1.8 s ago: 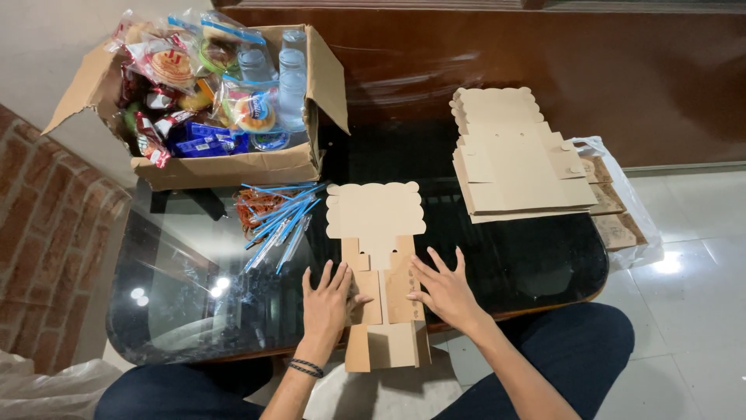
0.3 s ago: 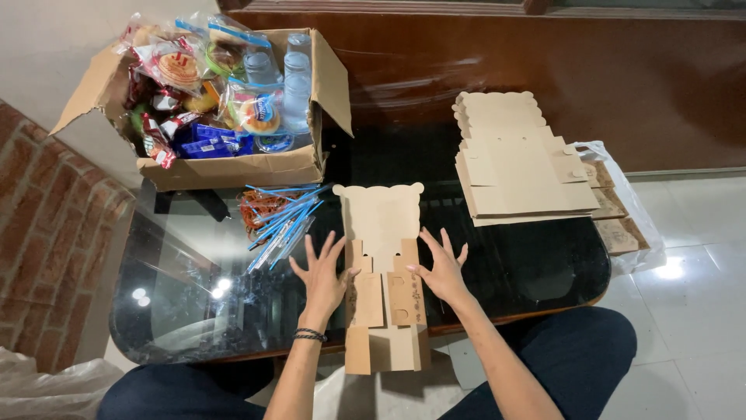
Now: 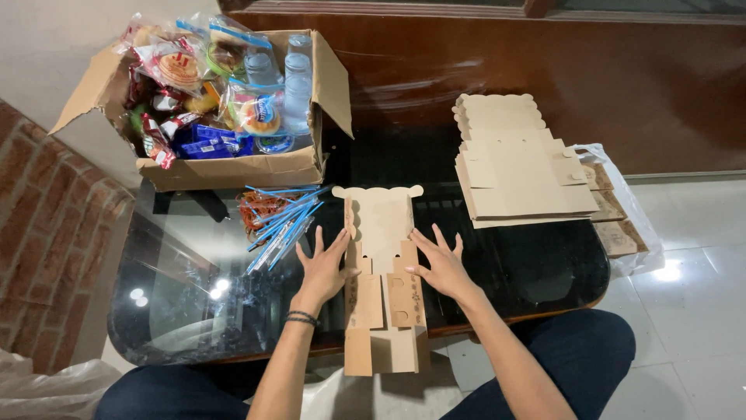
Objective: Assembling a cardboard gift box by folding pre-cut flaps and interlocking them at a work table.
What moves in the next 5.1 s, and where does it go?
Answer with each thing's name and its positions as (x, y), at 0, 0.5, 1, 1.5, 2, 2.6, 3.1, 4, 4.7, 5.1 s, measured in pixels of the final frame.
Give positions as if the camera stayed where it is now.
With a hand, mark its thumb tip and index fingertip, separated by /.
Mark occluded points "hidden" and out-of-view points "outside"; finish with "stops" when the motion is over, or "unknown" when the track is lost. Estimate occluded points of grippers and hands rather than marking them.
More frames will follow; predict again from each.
scalloped brown cardboard gift box blank: (382, 274) (383, 268) (383, 264) (384, 262) (383, 257) stops
left hand: (361, 273)/(348, 236) (348, 258)/(350, 208) (343, 248)/(349, 199) (355, 260)/(349, 228) (324, 332)/(337, 302) (353, 352)/(370, 327) (343, 354)/(364, 330) (348, 315)/(354, 307) (354, 287)/(343, 278) (354, 288)/(352, 284)
right hand: (403, 268)/(410, 236) (408, 263)/(404, 211) (410, 260)/(401, 199) (406, 259)/(404, 222) (445, 275)/(442, 256) (420, 342)/(410, 317) (422, 348)/(423, 304) (422, 306)/(412, 304) (411, 291)/(427, 275) (385, 301)/(379, 282)

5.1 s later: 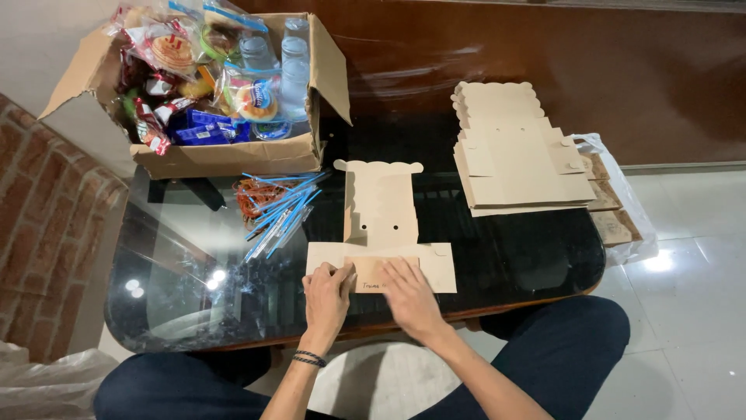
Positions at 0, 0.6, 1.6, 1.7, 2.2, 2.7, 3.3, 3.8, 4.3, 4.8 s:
scalloped brown cardboard gift box blank: (381, 243) (381, 243) (379, 247) (380, 248) (382, 246) (383, 244) (379, 243) (379, 247) (385, 269) (383, 284)
left hand: (352, 276)/(350, 273) (335, 279)/(350, 265) (361, 295)/(375, 287) (365, 293)/(376, 290) (380, 292)/(378, 290) (379, 293)/(377, 292) (379, 300)/(370, 259) (385, 302)/(344, 235) (378, 291)/(381, 283) (377, 314)/(377, 301)
right hand: (384, 289)/(378, 271) (372, 315)/(385, 269) (407, 291)/(408, 271) (409, 286)/(414, 264) (408, 229)/(419, 213) (412, 217)/(415, 212) (418, 216)/(423, 207) (409, 226)/(414, 240) (430, 254)/(417, 256) (411, 272)/(405, 263)

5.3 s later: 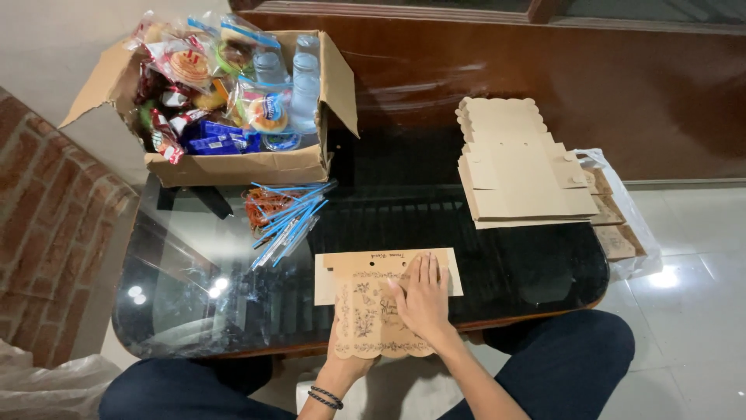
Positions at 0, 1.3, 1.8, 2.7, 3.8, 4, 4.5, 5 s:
scalloped brown cardboard gift box blank: (388, 293) (387, 291) (387, 292) (386, 273) (384, 266) stops
left hand: (338, 348)/(336, 331) (342, 380)/(334, 347) (396, 334)/(386, 300) (411, 336)/(384, 294) (407, 336)/(383, 295) (407, 336)/(383, 293) (410, 333)/(383, 295) (366, 297)/(368, 254)
right hand: (391, 285)/(417, 262) (387, 268)/(397, 240) (415, 306)/(422, 267) (429, 252)/(402, 234) (413, 217)/(412, 220) (413, 208)/(411, 212) (425, 273)/(409, 253) (430, 230)/(431, 221)

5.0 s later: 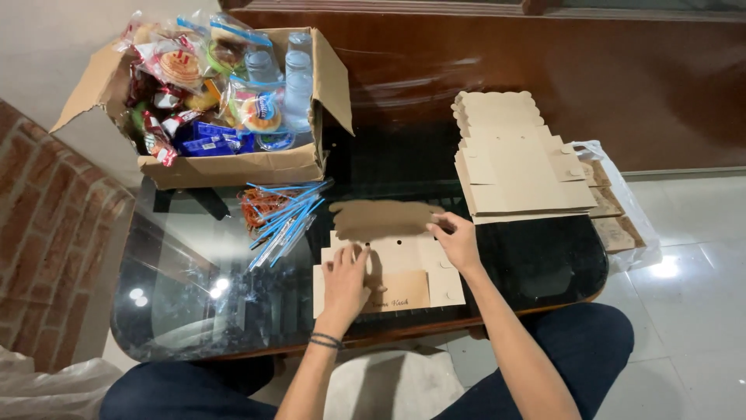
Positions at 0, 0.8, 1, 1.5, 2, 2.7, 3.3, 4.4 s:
left hand: (365, 293)/(367, 251) (374, 289)/(367, 273) (380, 287)/(370, 295) (368, 299)/(374, 296) (373, 306)/(368, 287) (372, 306)/(366, 282) (374, 301)/(364, 282) (382, 305)/(363, 281)
right hand: (428, 225)/(429, 216) (423, 249)/(418, 239) (422, 265)/(416, 237) (405, 252)/(416, 239) (396, 261)/(408, 232) (349, 255)/(359, 228) (340, 259)/(344, 228) (445, 253)/(450, 232)

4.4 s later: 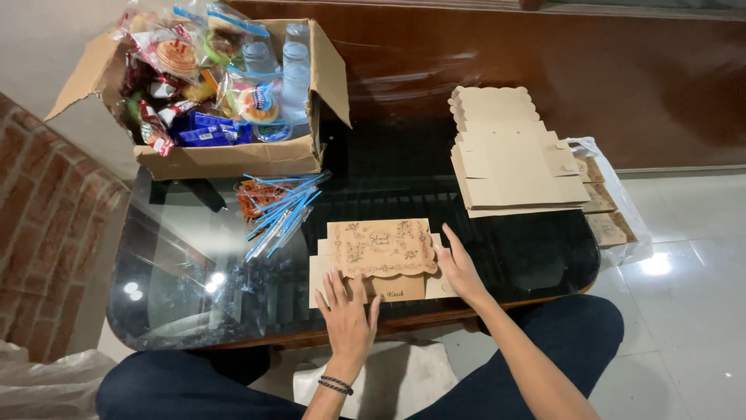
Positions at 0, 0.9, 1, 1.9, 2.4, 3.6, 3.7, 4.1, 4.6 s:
scalloped brown cardboard gift box blank: (381, 258) (380, 259) (380, 259) (377, 232) stops
left hand: (378, 297)/(359, 273) (345, 264)/(351, 274) (347, 255)/(355, 262) (368, 244)/(363, 219) (384, 300)/(370, 275) (360, 284)/(337, 260) (356, 276)/(335, 256) (359, 271)/(332, 251) (350, 257)/(334, 253)
right hand: (440, 246)/(446, 225) (412, 280)/(427, 276) (410, 278)/(424, 275) (419, 278)/(424, 285) (395, 315)/(406, 293) (413, 279)/(418, 251) (414, 274)/(418, 252) (414, 256)/(419, 251) (420, 255)/(424, 264)

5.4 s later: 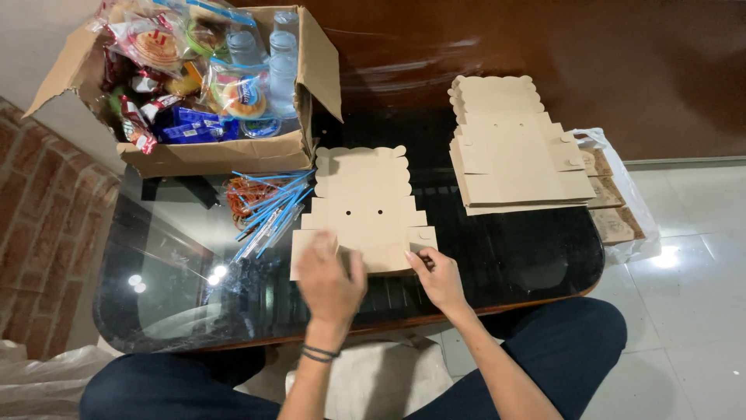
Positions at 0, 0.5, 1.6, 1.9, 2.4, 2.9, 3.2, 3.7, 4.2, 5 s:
left hand: (356, 253)/(333, 235) (419, 256)/(404, 258) (406, 258)/(404, 271) (404, 257)/(400, 272) (400, 260)/(401, 264) (398, 261)/(401, 264) (399, 262)/(402, 264) (403, 264)/(405, 257) (411, 271)/(410, 259) (400, 265)/(405, 265)
right hand: (408, 257)/(413, 264) (428, 255)/(420, 270) (423, 262)/(419, 265) (421, 262)/(414, 265) (418, 260)/(411, 264) (419, 260)/(411, 264) (421, 260)/(412, 262) (415, 258)/(409, 255) (420, 259)/(408, 248) (409, 275)/(410, 250)

